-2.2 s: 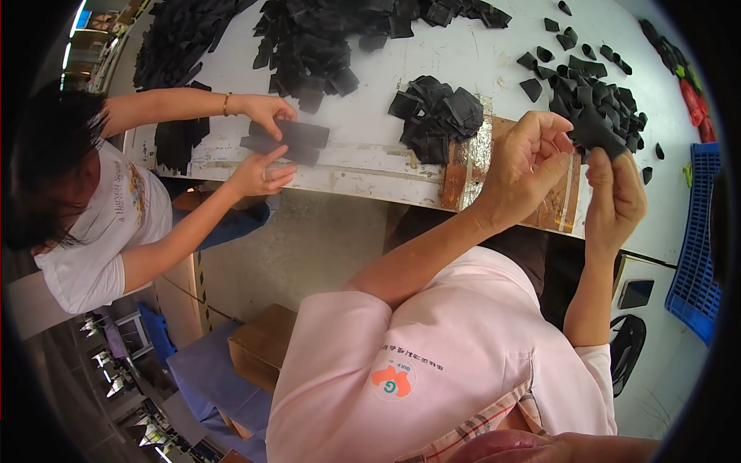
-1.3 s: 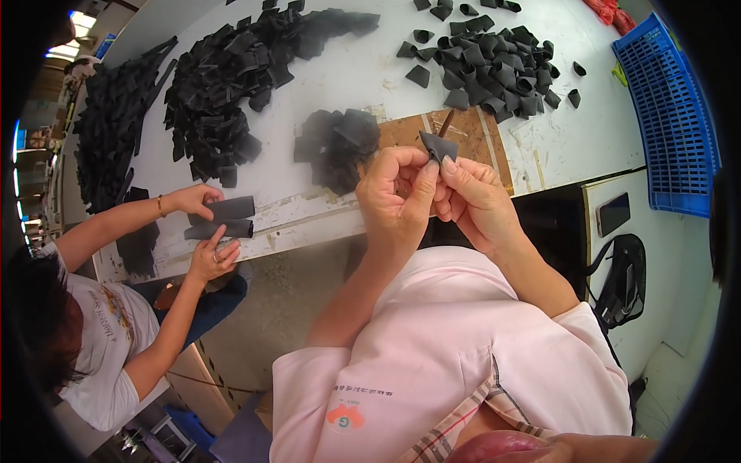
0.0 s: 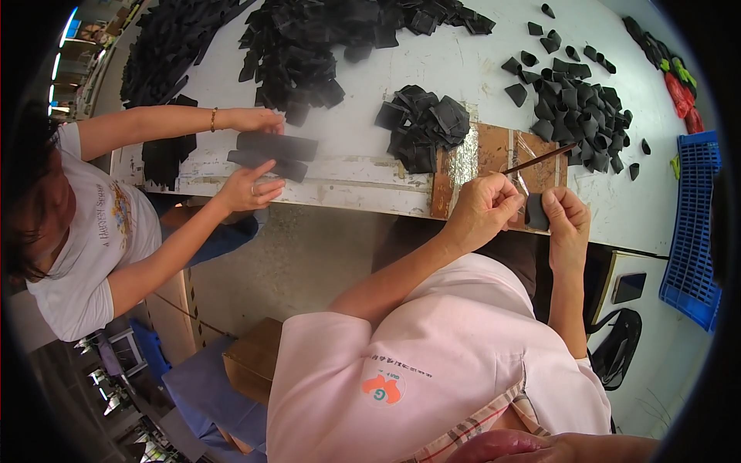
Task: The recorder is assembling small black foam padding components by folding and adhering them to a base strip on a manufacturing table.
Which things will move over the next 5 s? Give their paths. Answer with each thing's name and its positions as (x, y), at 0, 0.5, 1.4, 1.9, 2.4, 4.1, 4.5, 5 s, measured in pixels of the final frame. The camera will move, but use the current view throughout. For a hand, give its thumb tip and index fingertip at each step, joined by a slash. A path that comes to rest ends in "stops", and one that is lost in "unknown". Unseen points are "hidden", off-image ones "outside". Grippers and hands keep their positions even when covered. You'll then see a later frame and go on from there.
small black fabric sleeve: (537, 210) (560, 199) (592, 184) stops
small black fabric sleeve: hidden hidden (482, 186) (495, 189) (510, 202) (533, 206) (558, 142) (548, 161)
left hand: (519, 201)/(514, 204) (388, 136)/(385, 130) (465, 179)/(464, 174) (492, 185)/(489, 186) (506, 197)/(502, 198) (523, 206)/(522, 192) (544, 130)/(544, 122) (534, 154)/(535, 144)
right hand: (551, 191)/(545, 198) (590, 179)/(585, 173) (477, 204)/(486, 194) (499, 206)/(504, 195) (510, 197)/(515, 188) (540, 191)/(536, 207) (575, 126)/(565, 137) (565, 140)/(557, 163)

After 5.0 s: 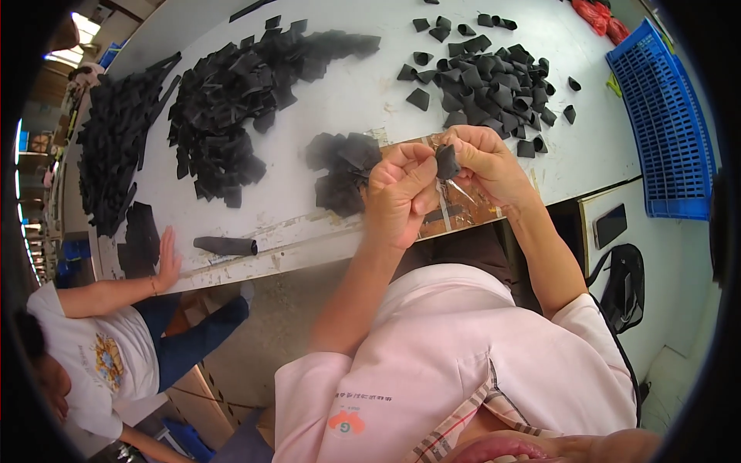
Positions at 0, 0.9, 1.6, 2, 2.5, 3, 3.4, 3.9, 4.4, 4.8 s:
small black fabric sleeve: (446, 162) (439, 159) (429, 159) (429, 153) (428, 148) (450, 169) (441, 179) (435, 191) (437, 192) (497, 134)
left hand: (430, 162)/(428, 152) (428, 148)/(427, 139) (411, 157)/(411, 148) (419, 153)/(418, 148) (418, 152)/(417, 142) (444, 188)/(439, 176) (442, 195)/(437, 188) (441, 200)/(430, 200) (424, 200)/(422, 202) (347, 179)/(341, 172)
right hand: (454, 133)/(458, 159) (434, 184)/(446, 149) (443, 164)/(444, 155) (442, 160)/(443, 150) (447, 153)/(449, 150) (467, 177)/(456, 200) (458, 184)/(446, 211) (446, 199)/(452, 191) (446, 209)/(451, 201) (511, 137)/(504, 130)

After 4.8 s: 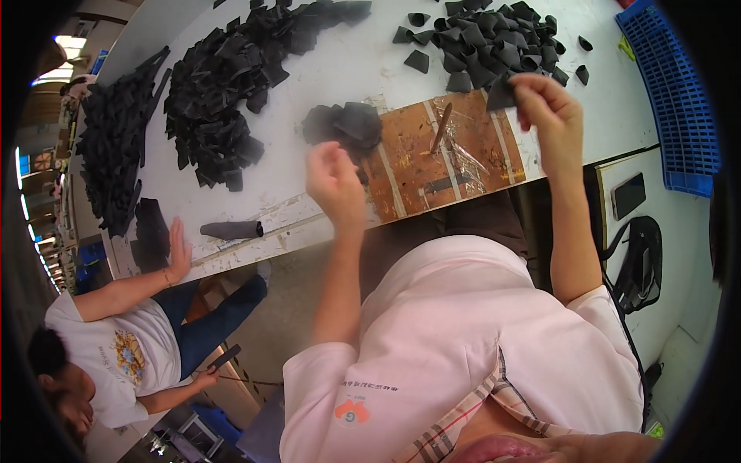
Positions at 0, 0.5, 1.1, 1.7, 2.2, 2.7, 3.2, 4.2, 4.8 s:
small black fabric sleeve: hidden hidden (406, 201) (462, 191) (457, 191) (461, 189) (437, 207) hidden hidden
long black fabric tube: (232, 230) (232, 230) (232, 230) (232, 230) (232, 230) (232, 230) (232, 230) (240, 226) (273, 229)
long flat black fabric strip: (226, 358) (226, 358) (226, 358) (226, 358) (226, 358) (226, 358) (226, 358) (185, 284) (190, 284)
left hand: (342, 154)/(335, 147) (297, 128)/(289, 126) (391, 195)/(402, 184) (440, 200)/(443, 193) (440, 194)/(440, 192) (318, 208)/(307, 204) (237, 245)/(233, 270) (236, 250)/(236, 264) (220, 256)/(217, 267)
right hand: (518, 98)/(509, 90) (491, 131)/(484, 133) (422, 189)/(415, 177) (464, 179)/(456, 183) (454, 178)/(448, 181) (456, 176)/(450, 180) (435, 198)/(433, 199) (277, 225)/(283, 218) (317, 230)/(315, 225)

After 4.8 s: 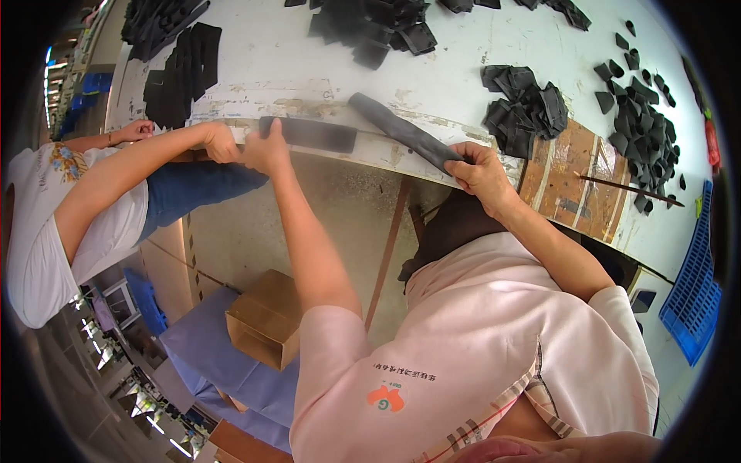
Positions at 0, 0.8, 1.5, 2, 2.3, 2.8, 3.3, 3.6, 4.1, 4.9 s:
long black fabric tube: (405, 133) (535, 164) (563, 199) (581, 212) (607, 224) (605, 224) (600, 226) (606, 224) (609, 225) (604, 222)
long flat black fabric strip: (308, 134) (460, 169) (562, 214) (592, 236) (607, 245) (609, 245) (606, 246) (613, 247) stops
left hand: (275, 123)/(260, 134) (368, 105)/(367, 105) (508, 148)/(503, 149) (539, 182)/(531, 170) (566, 206)/(558, 183) (573, 211)/(566, 181) (571, 194)/(560, 187) (574, 192)/(567, 188) (576, 202)/(571, 198) (565, 204)/(557, 185)
right hand: (446, 165)/(443, 158) (548, 205)/(547, 194) (567, 231)/(564, 220) (592, 241)/(589, 236) (615, 248)/(613, 241) (609, 249)/(610, 238) (607, 248)/(609, 237) (613, 252)/(606, 246) (607, 256)/(604, 255) (608, 255)/(606, 253)

